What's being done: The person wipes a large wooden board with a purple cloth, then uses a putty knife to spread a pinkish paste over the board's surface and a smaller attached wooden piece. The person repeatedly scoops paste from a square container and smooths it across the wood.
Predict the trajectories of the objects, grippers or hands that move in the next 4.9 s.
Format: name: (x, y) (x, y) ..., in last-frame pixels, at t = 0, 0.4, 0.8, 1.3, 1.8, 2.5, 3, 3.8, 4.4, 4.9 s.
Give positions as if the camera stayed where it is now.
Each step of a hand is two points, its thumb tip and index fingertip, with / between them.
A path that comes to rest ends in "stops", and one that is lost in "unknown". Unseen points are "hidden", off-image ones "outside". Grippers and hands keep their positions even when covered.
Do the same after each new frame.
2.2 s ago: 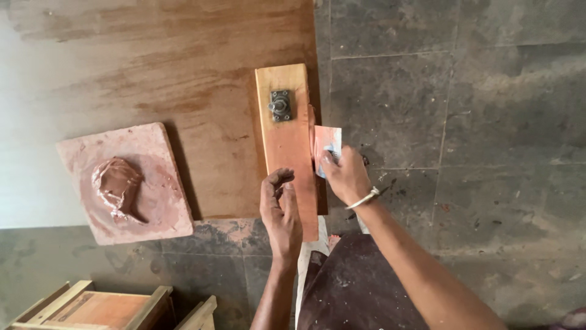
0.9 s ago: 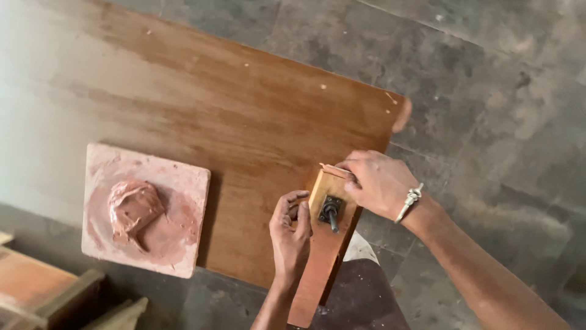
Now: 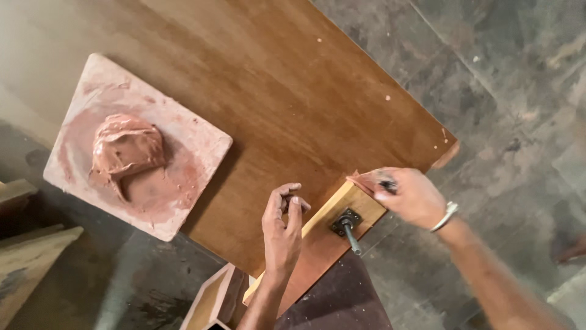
flat rectangular putty scraper: (371, 182) (300, 229) (266, 285) (265, 273) (245, 293) (296, 243) (284, 252) (309, 226) (330, 198) (337, 198)
left hand: (295, 199)/(297, 189) (218, 248)/(219, 237) (214, 271)/(216, 259) (203, 283)/(206, 271) (195, 289)/(198, 277) (223, 275)/(225, 260) (235, 273)/(236, 259) (234, 259)/(236, 245) (249, 244)/(250, 230) (260, 247)/(258, 234)
right hand: (378, 191)/(371, 181) (321, 234)/(305, 227) (277, 285)/(257, 276) (275, 277)/(268, 268) (252, 297)/(250, 288) (311, 246)/(301, 237) (295, 248)/(293, 241) (321, 234)/(304, 222) (352, 205)/(331, 197) (348, 199)/(338, 192)

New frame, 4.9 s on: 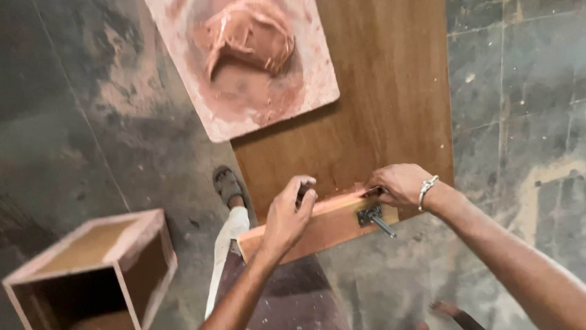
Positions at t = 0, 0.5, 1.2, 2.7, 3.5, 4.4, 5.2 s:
flat rectangular putty scraper: (372, 192) (297, 91) (328, 160) (237, 195) (246, 199) (223, 184) (228, 201)
left hand: (314, 193)/(312, 182) (278, 174)/(279, 164) (317, 171)/(321, 174) (244, 175)/(255, 186) (256, 175)/(272, 191) (234, 163)/(248, 176) (244, 180)/(258, 200)
right hand: (384, 197)/(373, 189) (313, 111)/(300, 84) (351, 196)/(335, 190) (238, 262)/(262, 233) (239, 266)/(268, 231) (270, 225)/(308, 211) (238, 265)/(263, 232)

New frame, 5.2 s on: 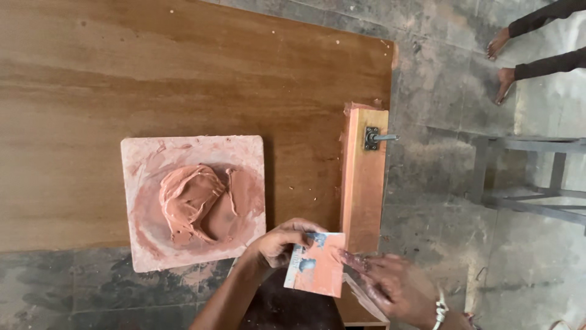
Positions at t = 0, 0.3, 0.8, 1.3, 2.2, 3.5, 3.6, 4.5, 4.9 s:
flat rectangular putty scraper: (316, 263) (336, 254) (392, 225) (381, 216) (361, 231) outside outside (430, 220) (384, 235)
left hand: (304, 245)/(324, 237) (325, 235)/(343, 226) (378, 213)/(386, 205) (369, 206)/(371, 196) (357, 224)/(355, 210) outside outside (416, 210)/(420, 198) (374, 225)/(371, 209)
right hand: (367, 282)/(350, 259) (372, 277)/(360, 237) (402, 146)/(408, 115) (379, 166)/(372, 135) (380, 252)/(368, 236) outside outside (383, 138)/(389, 112) (375, 209)/(376, 177)

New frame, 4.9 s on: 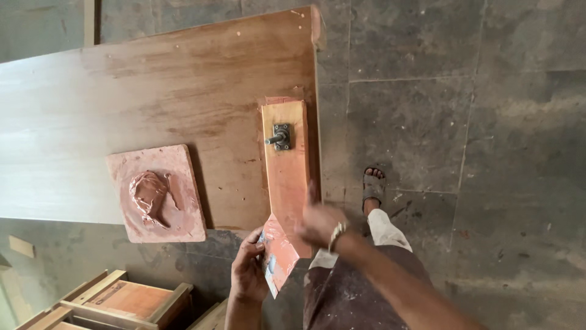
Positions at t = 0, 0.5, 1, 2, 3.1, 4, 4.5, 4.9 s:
flat rectangular putty scraper: (277, 256) (316, 269) (311, 250) (293, 251) (323, 268) (316, 228) (320, 199) (331, 171)
left hand: (258, 245)/(274, 225) (299, 248)/(314, 240) (291, 231)/(306, 222) (276, 236)/(293, 224) (315, 243)/(330, 238) (298, 210)/(312, 203) (305, 191)/(317, 180) (310, 167)/(319, 152)
right hand: (303, 222)/(322, 183) (352, 276)/(332, 234) (337, 156)/(331, 118) (319, 225)/(313, 193) (396, 290)/(357, 267) (347, 146)/(334, 113) (289, 90)/(263, 89) (299, 97)/(276, 105)

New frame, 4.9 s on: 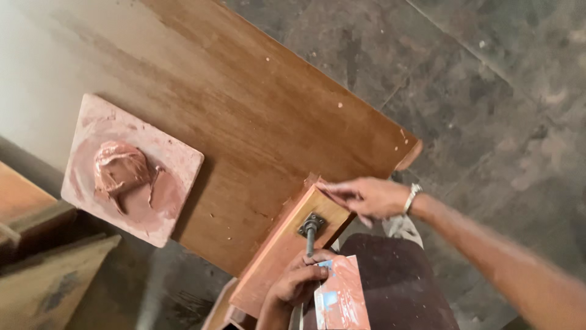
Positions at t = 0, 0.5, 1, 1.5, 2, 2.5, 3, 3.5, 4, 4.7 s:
flat rectangular putty scraper: (341, 294) (380, 276) (387, 285) (370, 294) (370, 286) (377, 293) (384, 290) (367, 305) (383, 301) (412, 141)
left hand: (323, 273)/(338, 263) (358, 263)/(373, 251) (360, 268)/(375, 255) (347, 280)/(358, 265) (350, 272)/(364, 259) (353, 280)/(362, 265) (360, 279)/(370, 263) (345, 292)/(354, 276) (358, 285)/(376, 272) (406, 178)/(422, 172)
right hand: (354, 206)/(324, 186) (431, 269)/(381, 249) (439, 288)/(401, 273) (364, 239)/(348, 200) (431, 273)/(386, 272) (348, 206)/(318, 182) (340, 187)/(318, 170) (375, 247)/(358, 212) (430, 288)/(394, 273) (420, 155)/(407, 159)

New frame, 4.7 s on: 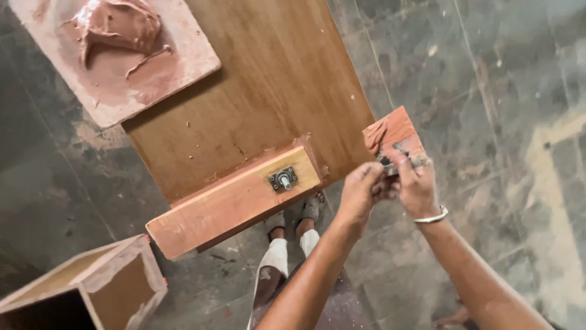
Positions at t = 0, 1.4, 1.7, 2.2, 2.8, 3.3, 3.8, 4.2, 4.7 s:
flat rectangular putty scraper: (395, 140) (381, 130) (399, 159) (396, 169) (406, 153) (409, 162) (248, 28) (161, 50) (172, 45)
left hand: (380, 165)/(389, 168) (364, 181)/(366, 172) (361, 184)/(362, 176) (362, 196)/(365, 188) (352, 188)/(352, 179) (356, 178)/(353, 170) (328, 108)/(326, 100) (313, 95)/(310, 87) (293, 92)/(291, 84)
right hand: (395, 154)/(383, 155) (404, 134)/(377, 132) (413, 164)/(387, 161) (409, 174)/(387, 169) (418, 153)/(394, 153) (421, 156)/(399, 156) (268, 25)/(249, 29) (172, 51)/(161, 51) (187, 47)/(175, 48)

